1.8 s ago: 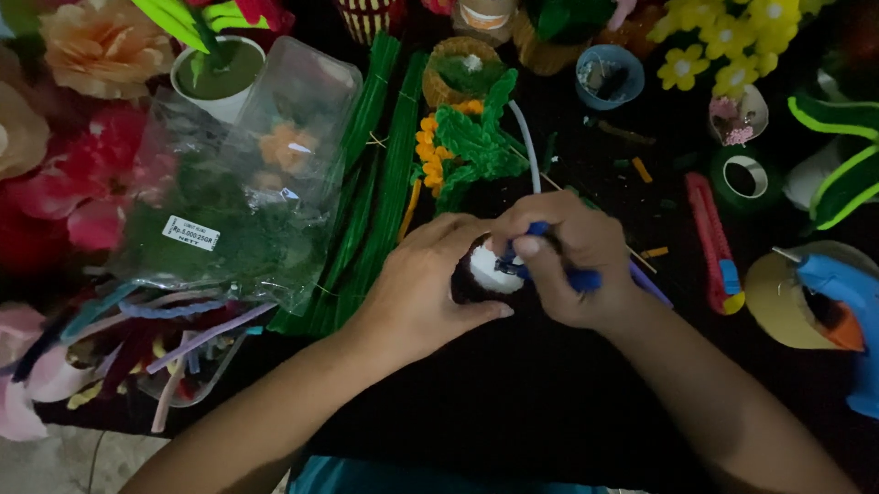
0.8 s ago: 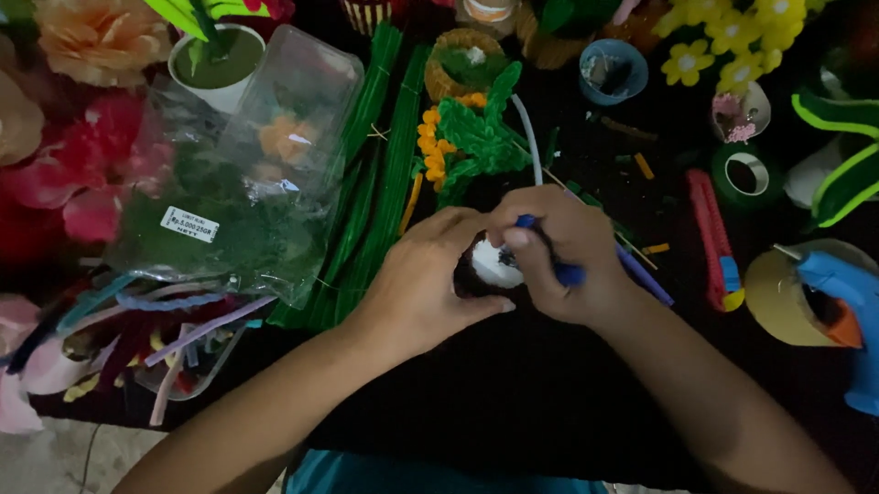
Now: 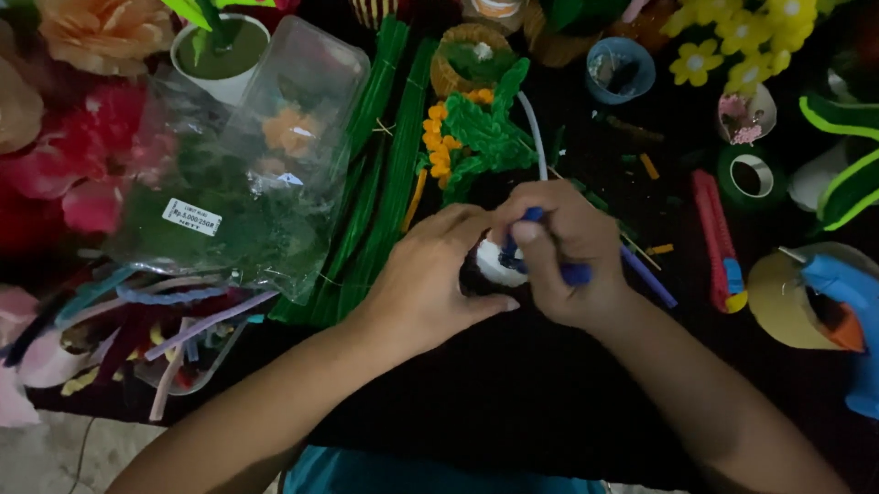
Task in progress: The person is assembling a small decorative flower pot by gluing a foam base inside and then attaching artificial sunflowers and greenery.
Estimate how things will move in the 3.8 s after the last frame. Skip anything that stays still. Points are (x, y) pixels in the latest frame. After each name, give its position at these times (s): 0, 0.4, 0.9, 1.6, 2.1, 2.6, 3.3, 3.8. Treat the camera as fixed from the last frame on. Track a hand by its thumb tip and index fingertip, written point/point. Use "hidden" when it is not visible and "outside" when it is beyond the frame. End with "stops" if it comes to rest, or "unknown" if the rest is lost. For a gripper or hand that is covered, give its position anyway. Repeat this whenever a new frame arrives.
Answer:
blue-handled pliers: (536, 250) (563, 240) (535, 237) (539, 248) (562, 225) (561, 227) (557, 222) (540, 239)
right hand: (521, 222)/(500, 221) (569, 205)/(539, 196) (530, 195)/(510, 203) (529, 219)/(507, 216) (589, 162)/(575, 161) (586, 170)/(572, 170) (589, 158)/(572, 163) (547, 193)/(525, 196)

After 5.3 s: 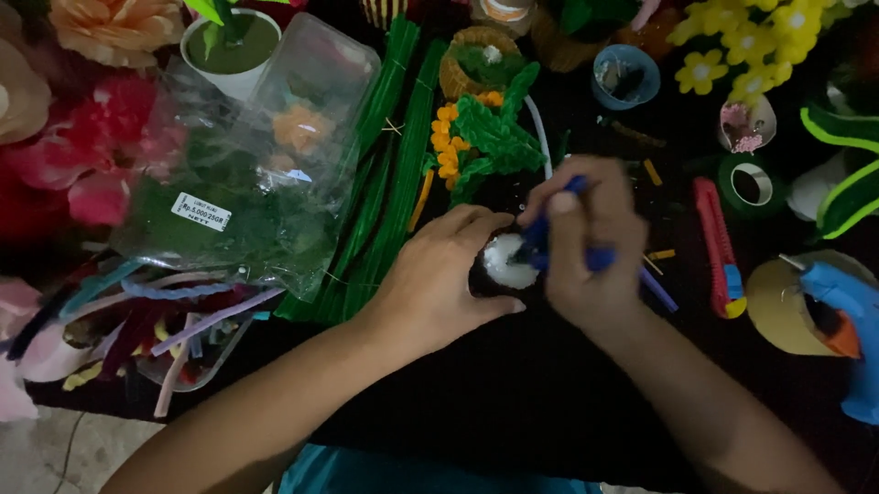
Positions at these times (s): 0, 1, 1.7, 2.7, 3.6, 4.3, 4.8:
blue-handled pliers: (552, 236) (568, 231) (542, 248) (671, 245) stops
dark brown pot with white foam: (504, 265) (506, 263) (502, 263) (515, 264) (500, 275) (504, 284) (504, 284)
pipe-cleaner sunflower bunch with leaves: (478, 137) (478, 137) (478, 137) (478, 137) (478, 137) (478, 140) (531, 80)
left hand: (519, 310)/(512, 220) (520, 310)/(514, 219) (519, 309)/(512, 220) (521, 304)/(527, 213) (516, 321)/(512, 221) (521, 338)/(501, 221) (537, 247)/(538, 205)
right hand: (557, 192)/(542, 197) (593, 181)/(577, 178) (557, 209)/(542, 203) (585, 219)/(670, 102) (504, 274)/(499, 267) (513, 169)/(513, 142) (611, 123)/(616, 112)

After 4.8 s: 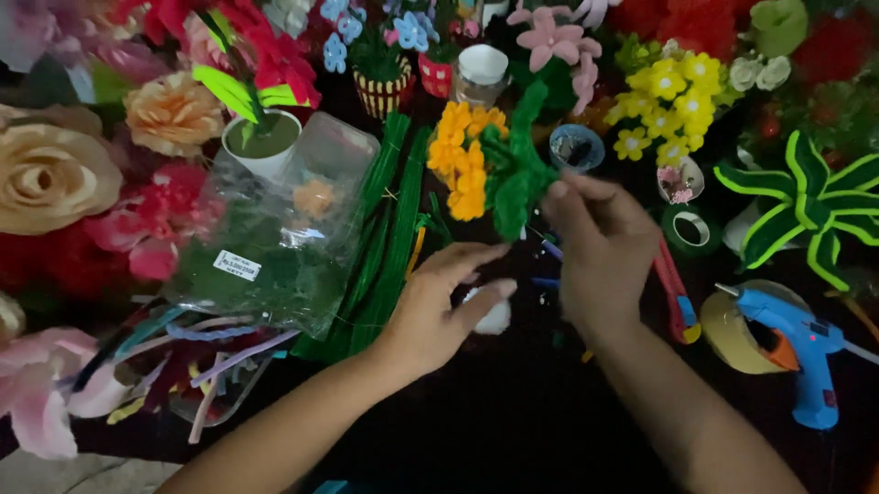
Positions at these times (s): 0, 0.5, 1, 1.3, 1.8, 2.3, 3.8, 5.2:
pipe-cleaner sunflower bunch with leaves: (488, 162) (465, 161) (457, 161) (463, 180) (469, 182) (452, 173) (433, 169) (475, 275)
left hand: (508, 283)/(507, 251) (484, 209)/(486, 217) (482, 209)/(470, 219) (495, 220)/(492, 226) (483, 227)/(480, 206) (488, 225)/(488, 208) (444, 230)/(438, 232) (472, 290)/(463, 299)
right hand: (553, 187)/(557, 180) (504, 227)/(514, 217) (516, 217)/(502, 212) (486, 237)/(475, 229) (490, 247)/(479, 244) (481, 244)/(485, 234) (484, 314)/(485, 313) (524, 286)/(512, 270)

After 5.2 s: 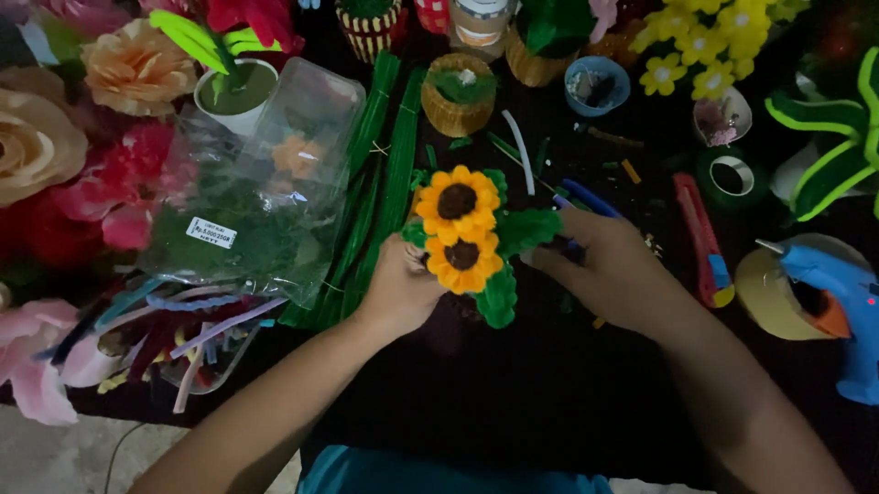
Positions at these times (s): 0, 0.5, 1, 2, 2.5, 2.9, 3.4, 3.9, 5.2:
pipe-cleaner sunflower bunch with leaves: (470, 236) (471, 254) (450, 237) (476, 266) (478, 258) (475, 250) (490, 258) (497, 263) (486, 270)
left hand: (471, 252)/(461, 262) (467, 256)/(445, 276) (468, 268)/(452, 261) (478, 287)/(470, 238) (472, 298)/(474, 259) (435, 233)/(452, 228) (469, 264)/(473, 244) (472, 261)/(471, 237) (452, 254)/(449, 230)
right hand: (526, 246)/(513, 229) (518, 257)/(514, 249) (494, 269)/(500, 255) (501, 323)/(497, 211) (514, 315)/(511, 206) (513, 275)/(503, 217) (497, 261)/(487, 251) (498, 265)/(483, 257) (507, 321)/(514, 216)

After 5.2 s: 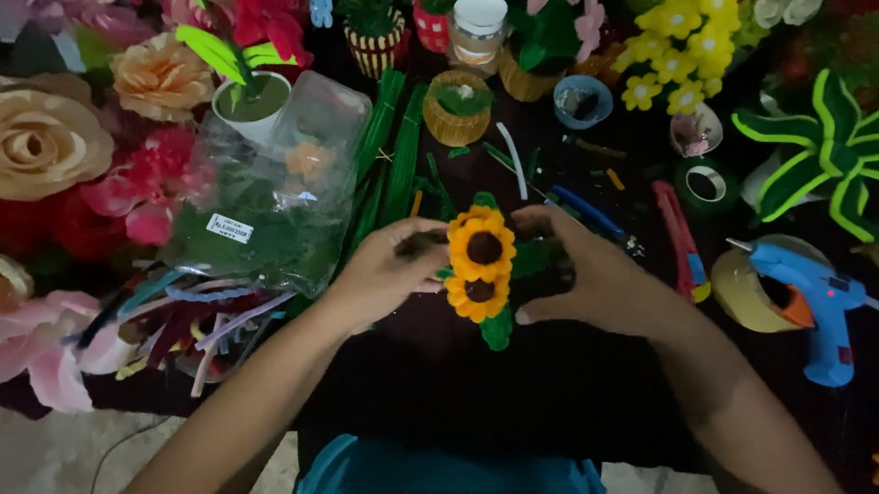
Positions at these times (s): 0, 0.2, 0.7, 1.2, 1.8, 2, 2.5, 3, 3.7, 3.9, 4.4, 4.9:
dark brown pot with white foam: hidden hidden (493, 224) (495, 151) (445, 147) (445, 147) (454, 170) (438, 161) (451, 180) (448, 176) (457, 179) (440, 187)
pipe-cleaner sunflower bunch with leaves: (483, 268) (482, 267) (529, 158) (488, 69) (456, 85) (463, 85) (451, 115) (449, 99) (468, 136) (472, 120) (479, 125) (460, 144)
left hand: (453, 252)/(449, 233) (442, 231)/(450, 247) (465, 129)/(514, 159) (469, 110)/(470, 103) (472, 145)/(422, 109) (483, 139)/(413, 106) (497, 168)/(441, 111) (356, 128)/(401, 100) (410, 130)/(436, 137) (417, 121)/(438, 135) (433, 138)/(442, 147) (391, 105)/(431, 115)
right hand: (503, 313)/(509, 219) (491, 311)/(510, 208) (533, 237)/(551, 90) (549, 137)/(557, 105) (528, 108)/(533, 93) (510, 116)/(505, 101) (447, 111)/(414, 115) (475, 182)/(485, 134) (455, 188)/(473, 141) (456, 185)/(467, 138) (465, 188)/(466, 149) (593, 120)/(594, 112)

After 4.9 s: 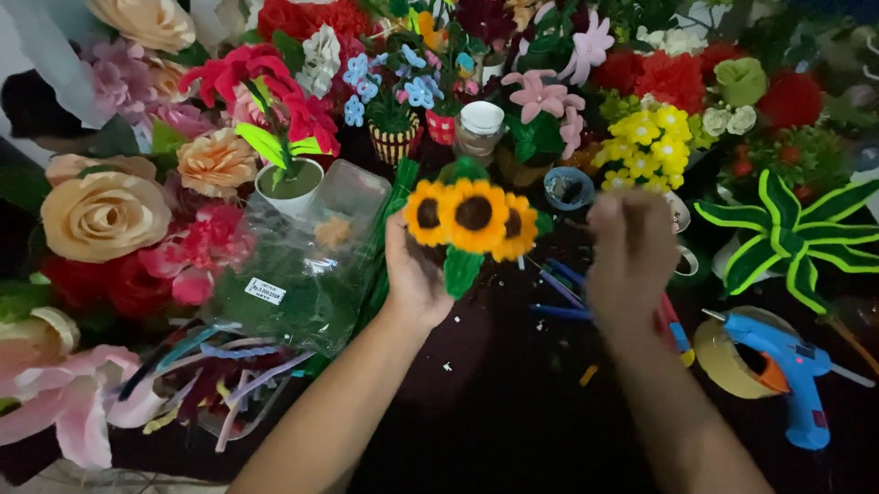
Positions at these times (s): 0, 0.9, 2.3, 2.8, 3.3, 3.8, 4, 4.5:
dark brown pot with white foam: (453, 258) (468, 254) (471, 255) (468, 250) (442, 215) (369, 189) (381, 194) (396, 201)
pipe-cleaner sunflower bunch with leaves: (471, 224) (487, 203) (491, 207) (488, 197) (442, 156) (347, 118) (360, 126) (384, 133)
left hand: (416, 191)/(447, 199) (417, 190)/(472, 201) (417, 213)/(468, 203) (405, 200)/(467, 189) (348, 167)/(422, 166) (250, 160)/(327, 149) (264, 157)/(326, 167) (293, 161)/(342, 169)
right hand: (582, 210)/(581, 202) (575, 190)/(561, 186) (507, 247)/(499, 222) (500, 247)/(496, 221) (545, 210)/(542, 211) (489, 208)/(482, 177) (458, 191)/(469, 169) (470, 162)/(484, 171)

